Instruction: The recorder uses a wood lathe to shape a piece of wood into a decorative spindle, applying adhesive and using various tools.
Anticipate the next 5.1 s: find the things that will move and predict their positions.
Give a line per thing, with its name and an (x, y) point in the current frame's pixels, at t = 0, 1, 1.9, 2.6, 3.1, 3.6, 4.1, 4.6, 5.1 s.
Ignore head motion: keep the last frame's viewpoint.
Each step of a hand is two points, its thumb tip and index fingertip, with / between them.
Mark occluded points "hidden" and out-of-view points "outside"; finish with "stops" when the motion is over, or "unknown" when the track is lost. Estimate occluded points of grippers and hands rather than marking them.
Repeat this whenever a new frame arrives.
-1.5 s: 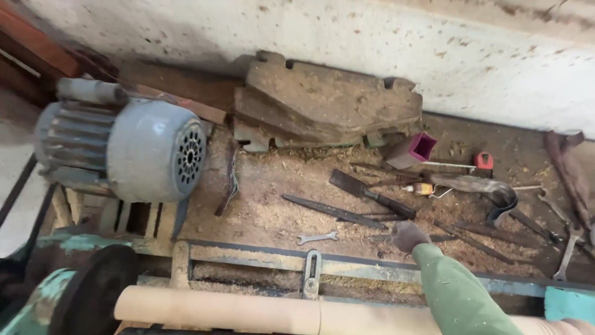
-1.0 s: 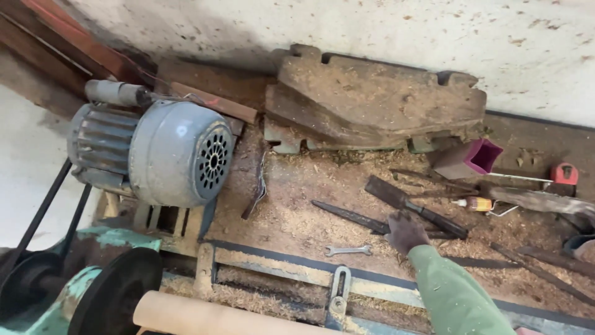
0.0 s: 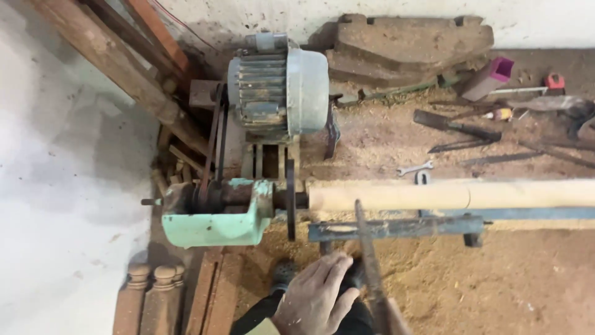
long pointed steel turning chisel: (374, 274) (324, 279) (326, 279) (330, 276) (332, 274) (326, 282) (323, 281) (329, 279) (346, 267)
left hand: (352, 288)/(344, 258) (335, 280)/(319, 237) (335, 279)/(320, 237) (339, 281)/(315, 237) (341, 279)/(316, 236) (335, 284)/(315, 237) (333, 288)/(321, 239) (341, 290)/(323, 240) (355, 279)/(323, 234)
right hand: (395, 304)/(385, 296) (318, 326)/(334, 298) (319, 327)/(333, 299) (336, 326)/(343, 295) (338, 322)/(347, 295) (322, 327)/(334, 301) (314, 328)/(329, 302) (329, 329)/(340, 302) (365, 309)/(366, 280)

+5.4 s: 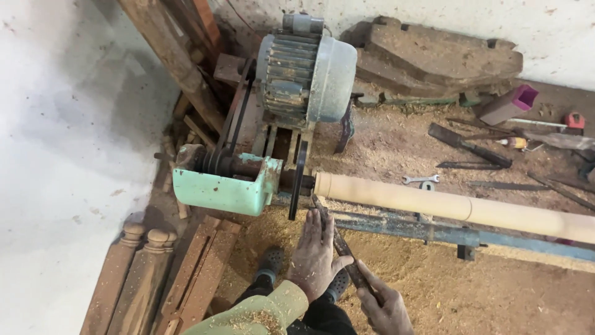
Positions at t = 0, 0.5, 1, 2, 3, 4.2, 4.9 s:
left hand: (352, 261)/(326, 214) (349, 263)/(326, 215) (352, 261)/(328, 213) (351, 260)/(328, 212) (341, 270)/(330, 219) (354, 264)/(334, 216) (351, 263)/(329, 216)
right hand: (359, 292)/(361, 266) (354, 296)/(357, 270) (358, 293)/(360, 267) (355, 292)/(359, 268) (337, 304)/(348, 278) (358, 297)/(361, 270) (353, 298)/(355, 268)

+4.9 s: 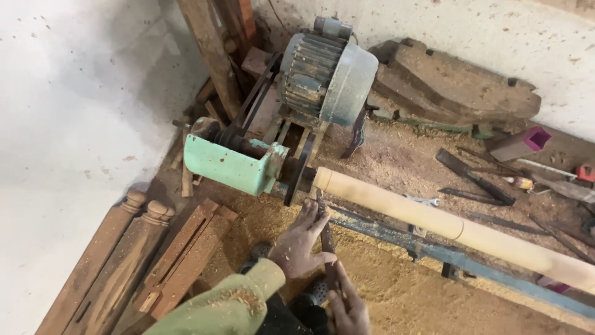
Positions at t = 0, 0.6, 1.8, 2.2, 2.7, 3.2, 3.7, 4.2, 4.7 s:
right hand: (331, 293)/(339, 265) (312, 294)/(328, 271) (341, 289)/(349, 268) (344, 283)/(348, 257) (337, 291)/(344, 268) (324, 294)/(334, 272) (332, 291)/(342, 269) (340, 288)/(346, 262) (323, 292)/(336, 270)

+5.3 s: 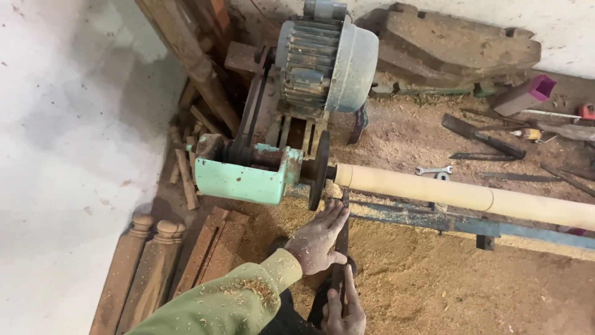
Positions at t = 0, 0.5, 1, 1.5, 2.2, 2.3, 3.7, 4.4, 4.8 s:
long pointed steel turning chisel: (342, 248) (340, 248) (341, 248) (347, 247) (357, 242) (359, 242) (363, 235) (345, 242) (339, 246)
left hand: (346, 261)/(342, 207) (342, 260)/(341, 207) (346, 261)/(341, 208) (355, 259)/(343, 207) (368, 253)/(345, 205) (369, 253)/(345, 205) (375, 246)/(344, 203) (352, 256)/(340, 203) (344, 258)/(338, 205)
right hand: (332, 291)/(348, 271) (326, 289)/(345, 272) (331, 292)/(348, 270) (347, 293)/(357, 270) (365, 288)/(370, 261) (367, 286)/(372, 260) (377, 277)/(377, 249) (342, 288)/(355, 264) (332, 288)/(348, 266)

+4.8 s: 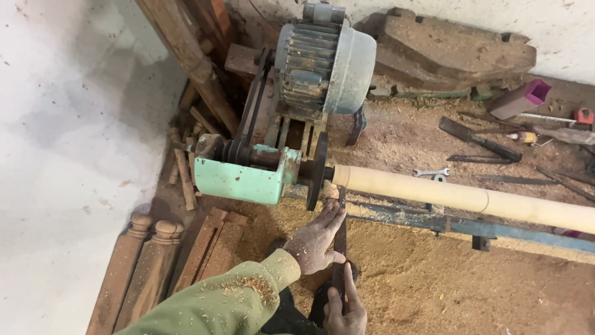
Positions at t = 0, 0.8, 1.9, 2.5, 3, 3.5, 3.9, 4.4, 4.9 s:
long pointed steel turning chisel: (339, 248) (337, 247) (350, 244) (355, 239) (358, 238) (358, 237) (351, 240) (337, 248) (329, 250)
left hand: (345, 260)/(339, 207) (340, 260)/(338, 208) (360, 256)/(340, 206) (368, 250)/(341, 204) (370, 248)/(339, 204) (369, 246)/(338, 203) (360, 252)/(336, 204) (344, 261)/(332, 209) (337, 258)/(331, 210)
right hand: (332, 290)/(348, 268) (325, 292)/(342, 269) (353, 292)/(360, 266) (367, 284)/(369, 256) (371, 279)/(371, 250) (371, 275)/(372, 246) (358, 283)/(364, 255) (330, 293)/(345, 268) (314, 290)/(335, 268)

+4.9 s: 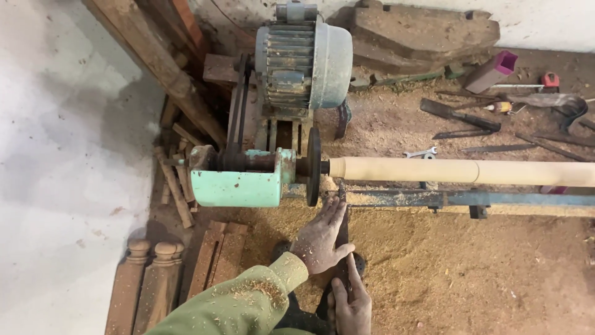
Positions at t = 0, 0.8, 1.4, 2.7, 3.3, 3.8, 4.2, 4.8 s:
left hand: (352, 246)/(338, 201) (347, 245)/(337, 202) (342, 246)/(335, 204) (340, 248)/(335, 205) (337, 245)/(334, 204) (343, 245)/(336, 204) (362, 244)/(342, 201) (359, 248)/(342, 202)
right hand: (334, 282)/(350, 257) (328, 279)/(345, 258) (320, 276)/(339, 258) (318, 281)/(337, 259) (314, 274)/(334, 254) (322, 278)/(339, 257) (358, 277)/(362, 252) (351, 280)/(359, 257)

